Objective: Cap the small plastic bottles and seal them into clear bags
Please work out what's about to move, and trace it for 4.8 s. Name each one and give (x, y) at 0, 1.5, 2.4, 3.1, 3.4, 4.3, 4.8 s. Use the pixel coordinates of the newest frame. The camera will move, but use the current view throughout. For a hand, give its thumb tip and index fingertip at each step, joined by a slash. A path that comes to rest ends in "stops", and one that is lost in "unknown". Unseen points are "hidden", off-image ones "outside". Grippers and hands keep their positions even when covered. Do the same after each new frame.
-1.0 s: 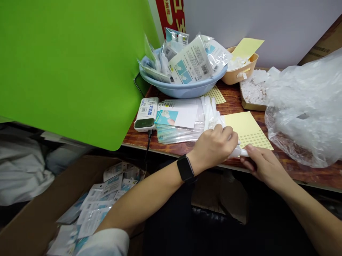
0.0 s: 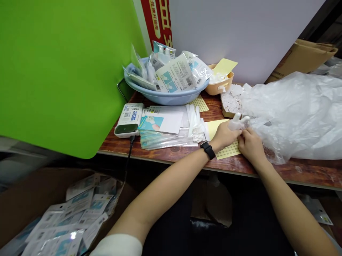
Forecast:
bunch of small white plastic bottles: (237, 123) (223, 117) (228, 118) (229, 118) (230, 119) (226, 120) (221, 109)
left hand: (241, 130)/(241, 128) (232, 110)/(232, 122) (238, 113)/(236, 125) (237, 110)/(236, 121) (231, 109)/(231, 117) (230, 114)/(234, 121) (233, 111)/(230, 111)
right hand: (238, 136)/(236, 137) (240, 134)/(238, 135) (238, 137)/(235, 138) (246, 131)/(246, 135) (238, 123)/(238, 125) (229, 123)/(231, 124) (234, 116)/(232, 113)

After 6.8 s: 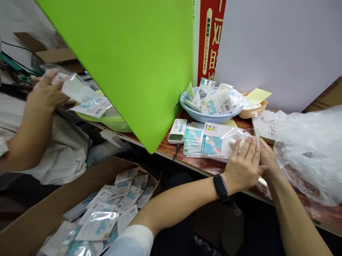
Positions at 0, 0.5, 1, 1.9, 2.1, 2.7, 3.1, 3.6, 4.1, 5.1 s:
bunch of small white plastic bottles: hidden hidden (270, 151) hidden hidden hidden hidden hidden (266, 168) (247, 171)
clear bag with printed card: (224, 143) (247, 148) (248, 149) (251, 149) (250, 150) (255, 147) (249, 174) (248, 168) (269, 170) (245, 169)
white adhesive backing strip: (257, 133) (284, 158) (284, 146) (293, 156) (289, 156) (278, 149) (271, 144) (262, 136) (289, 141) (266, 140)
left hand: (266, 168)/(259, 146) (256, 153)/(269, 141) (249, 154)/(263, 139) (265, 160)/(269, 150) (264, 162)/(267, 151) (259, 157)/(266, 137) (271, 171)/(269, 160) (258, 147)/(257, 149) (260, 173)/(275, 146) (249, 140)/(246, 144)
right hand: (253, 140)/(248, 141) (276, 149)/(266, 153) (299, 167)/(284, 157) (282, 175)/(262, 170) (272, 180)/(257, 174) (287, 169)/(285, 152) (266, 169)/(269, 171) (287, 158)/(299, 151) (285, 171)/(275, 164) (276, 161)/(268, 160)

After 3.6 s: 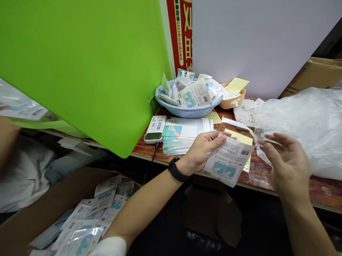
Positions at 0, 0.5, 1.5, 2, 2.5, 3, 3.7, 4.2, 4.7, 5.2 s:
bunch of small white plastic bottles: hidden (240, 158) (224, 163) hidden hidden hidden hidden hidden hidden hidden
clear bag with printed card: (228, 159) (246, 158) (225, 160) (233, 153) (230, 144) (233, 133) (225, 134) (217, 134) (233, 137) (236, 137)
white adhesive backing strip: (236, 124) (259, 127) (240, 128) (248, 131) (238, 138) hidden hidden hidden hidden hidden
left hand: (231, 137)/(234, 139) (232, 165)/(243, 134) (222, 131)/(220, 135) (223, 135)/(225, 139) (216, 135)/(215, 137) (214, 126)/(207, 121) (207, 118)/(213, 121) (204, 119)/(213, 119) (226, 138)/(234, 134) (230, 144)/(239, 138)
right hand: (261, 145)/(272, 136) (258, 158)/(250, 152) (250, 149)/(244, 149) (258, 150)/(252, 151) (245, 159)/(244, 151) (237, 147)/(235, 138) (226, 152)/(223, 144) (221, 154)/(217, 157) (232, 146)/(230, 140) (229, 148)/(229, 147)

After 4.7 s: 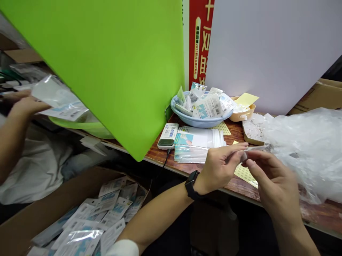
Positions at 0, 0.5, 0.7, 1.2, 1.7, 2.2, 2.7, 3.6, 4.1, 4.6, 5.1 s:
clear bag with printed card: (249, 151) (252, 151) (253, 152) (251, 154) (246, 158) (244, 166) (240, 188) (234, 177) (233, 166) (230, 165) (230, 171)
white adhesive backing strip: hidden hidden hidden hidden (231, 171) (225, 179) (220, 187) (226, 176) (217, 171) (222, 170) (224, 179)
left hand: (243, 152)/(250, 148) (246, 158)/(255, 153) (247, 160)/(257, 156) (246, 154)/(252, 153) (234, 144)/(240, 147) (246, 153)/(253, 156) (241, 159)/(243, 165) (243, 165)/(241, 164) (230, 151)/(227, 155) (228, 150)/(230, 154) (229, 151)/(233, 161)
right hand: (248, 160)/(246, 154) (244, 161)/(245, 160) (245, 163)/(246, 165) (248, 160)/(248, 166) (243, 166)/(248, 165) (248, 156)/(247, 161) (240, 165)/(243, 170) (237, 186)/(236, 164) (227, 194)/(227, 176) (248, 188)/(240, 178) (226, 189)/(223, 166)

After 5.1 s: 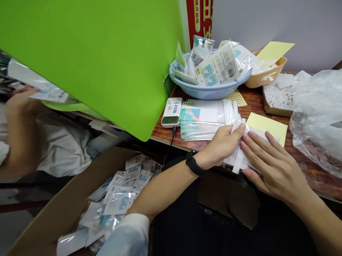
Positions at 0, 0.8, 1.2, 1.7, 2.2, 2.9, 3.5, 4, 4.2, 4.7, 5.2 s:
clear bag with printed card: (247, 148) (256, 140) (235, 119) (230, 119) (225, 110) (271, 142) (271, 159) (273, 157) (271, 155) (265, 153) (266, 169)
white adhesive backing strip: (239, 156) (247, 150) (233, 214) hidden hidden hidden hidden hidden hidden hidden hidden
left hand: (246, 124)/(251, 136) (256, 132)/(259, 129) (239, 116)/(238, 112) (236, 116)/(232, 111) (229, 108)/(229, 103) (277, 148)/(290, 127) (283, 137)/(285, 137) (288, 133)/(289, 136) (288, 131)/(288, 136) (273, 128)/(280, 135) (272, 136)/(276, 140)
right hand: (241, 167)/(239, 142) (256, 160)/(252, 150) (249, 195)/(236, 199) (282, 48)/(275, 52) (269, 53)/(272, 42) (281, 138)/(279, 131) (283, 142)/(280, 140) (282, 135)/(282, 141) (282, 135)/(285, 141) (277, 135)/(276, 139) (277, 138)/(277, 134)

